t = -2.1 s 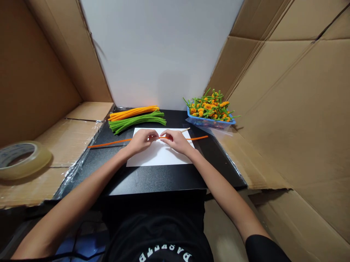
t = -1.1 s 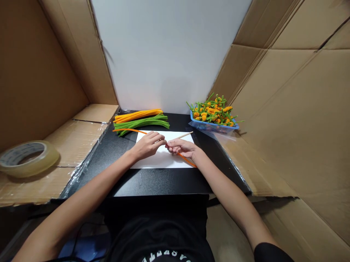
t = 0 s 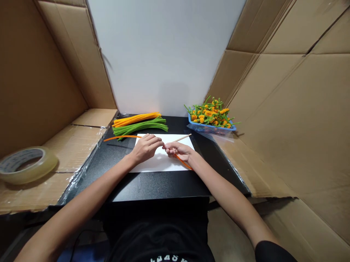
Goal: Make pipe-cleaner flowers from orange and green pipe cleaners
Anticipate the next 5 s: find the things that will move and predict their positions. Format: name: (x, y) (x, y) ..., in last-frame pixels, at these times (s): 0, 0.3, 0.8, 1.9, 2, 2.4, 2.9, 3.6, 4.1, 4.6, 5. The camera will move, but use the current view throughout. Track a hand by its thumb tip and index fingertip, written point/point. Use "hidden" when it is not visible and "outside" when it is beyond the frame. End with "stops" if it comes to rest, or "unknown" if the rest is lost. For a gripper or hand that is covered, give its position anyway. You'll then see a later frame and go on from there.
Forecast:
left hand: (160, 143)/(163, 145) (160, 143)/(162, 144) (161, 143)/(162, 143) (162, 144)/(162, 144) (161, 144)/(162, 145) (160, 147)/(162, 149) (161, 152)/(162, 154) (161, 153)/(159, 155) (162, 150)/(161, 154) (164, 152)/(162, 155) (165, 150)/(162, 153)

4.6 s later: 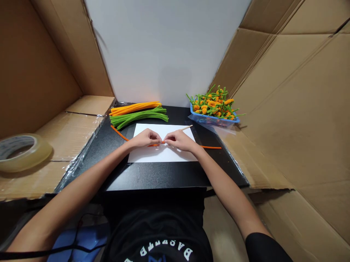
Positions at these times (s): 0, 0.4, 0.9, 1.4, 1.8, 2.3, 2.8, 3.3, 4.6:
long orange pipe cleaner: (162, 143) (164, 141) (164, 140) (161, 139) (162, 140) (165, 137) stops
left hand: (164, 143)/(161, 146) (165, 140)/(162, 143) (163, 139)/(161, 142) (163, 139)/(159, 143) (163, 139)/(159, 144) (161, 135)/(162, 138) (159, 134)/(167, 135) stops
right hand: (166, 142)/(163, 144) (165, 142)/(164, 144) (165, 140)/(164, 143) (164, 140)/(162, 141) (164, 141)/(163, 142) (165, 135)/(165, 141) (167, 136)/(168, 138) stops

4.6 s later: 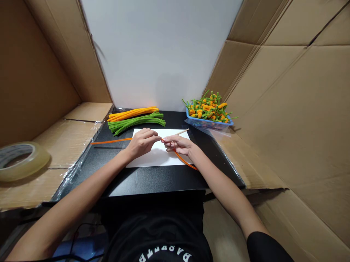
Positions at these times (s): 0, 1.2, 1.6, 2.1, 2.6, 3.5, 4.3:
long orange pipe cleaner: (162, 141) (161, 143) (162, 144) (162, 146) (160, 149) (161, 141) (161, 140)
left hand: (157, 138)/(162, 140) (157, 140)/(160, 144) (157, 140)/(161, 143) (160, 143)/(161, 147) (157, 148)/(159, 151) (160, 140)/(159, 142) (159, 140)/(158, 144)
right hand: (163, 141)/(164, 142) (162, 144)/(162, 145) (162, 143)/(164, 145) (162, 146)/(163, 147) (161, 150)/(161, 153) (162, 141)/(162, 145) (163, 139)/(162, 142)

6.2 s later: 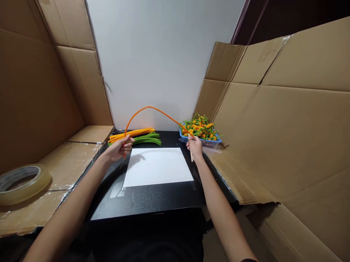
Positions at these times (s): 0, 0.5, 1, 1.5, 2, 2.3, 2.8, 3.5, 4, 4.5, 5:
long orange pipe cleaner: (149, 107) (110, 134) (120, 130) (131, 129) (133, 127) (135, 123) (136, 126) (137, 126) (136, 126) (136, 132) (134, 142)
thin wooden stick: (191, 154) (175, 158) (157, 163) (184, 157) (189, 158) (173, 159) (175, 157) (172, 159) (172, 159) (173, 157) (179, 160)
left hand: (130, 136)/(132, 141) (138, 136)/(147, 142) (147, 142)/(153, 150) (148, 143)/(152, 152) (146, 141)/(149, 150) (151, 146)/(154, 154) (150, 145)/(154, 153) (152, 147)/(154, 156) (152, 148)/(154, 158) (155, 152)/(149, 163) (156, 153)/(157, 156)
right hand: (187, 136)/(188, 138) (152, 161)/(149, 160) (154, 166)/(152, 163) (159, 158)/(162, 161) (162, 150)/(167, 153) (148, 169)/(154, 169) (148, 170)/(159, 168) (148, 169)/(153, 171) (148, 172)/(153, 172) (147, 171)/(154, 169) (154, 157)/(160, 162)

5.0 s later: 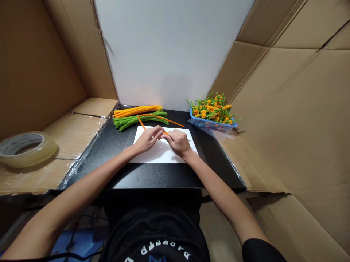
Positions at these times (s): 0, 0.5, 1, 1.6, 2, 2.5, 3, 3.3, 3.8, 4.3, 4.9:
long orange pipe cleaner: (139, 117) (138, 121) (139, 127) (139, 127) (141, 129) (149, 128) (155, 127) (157, 127) (157, 128) (162, 145) (195, 161)
thin wooden stick: (189, 141) (192, 145) (193, 144) hidden hidden hidden (189, 137) (189, 133) (187, 131) (190, 134) hidden
left hand: (163, 132)/(164, 135) (164, 138)/(163, 141) (166, 137)/(168, 134) (164, 141)/(165, 139) (165, 140)/(164, 140) (163, 137)/(162, 137) (166, 137)/(163, 137) (163, 132)/(163, 136) (167, 135)/(164, 139) (167, 137)/(165, 138) (165, 137)/(165, 138)
right hand: (161, 136)/(166, 142) (166, 127)/(172, 138) (167, 128)/(167, 131) (163, 138)/(164, 144) (163, 139)/(171, 146) (164, 139)/(164, 143) (165, 136)/(164, 136) (167, 137)/(164, 136) (166, 138)/(163, 137) (164, 136)/(164, 137) (167, 127)/(171, 140)

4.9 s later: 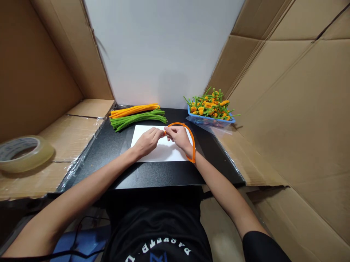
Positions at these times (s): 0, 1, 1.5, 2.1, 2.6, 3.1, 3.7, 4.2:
long orange pipe cleaner: (194, 159) (200, 148) (203, 132) (191, 136) (194, 135) (207, 142) (193, 118) (185, 128)
thin wooden stick: hidden (172, 141) (181, 134) (170, 131) (164, 123) (162, 130) (174, 133) (165, 123)
left hand: (163, 136)/(163, 137) (161, 135)/(164, 137) (162, 128)/(162, 130) (154, 127)/(155, 129) (151, 120)/(149, 124) (156, 128)/(154, 129) (158, 127)/(157, 129) (151, 120)/(149, 124)
right hand: (165, 125)/(169, 138) (164, 135)/(160, 142) (163, 134)/(159, 139) (158, 143)/(156, 143) (165, 136)/(163, 132) (163, 130)/(162, 132) (166, 129)/(167, 133) (158, 137)/(157, 140)

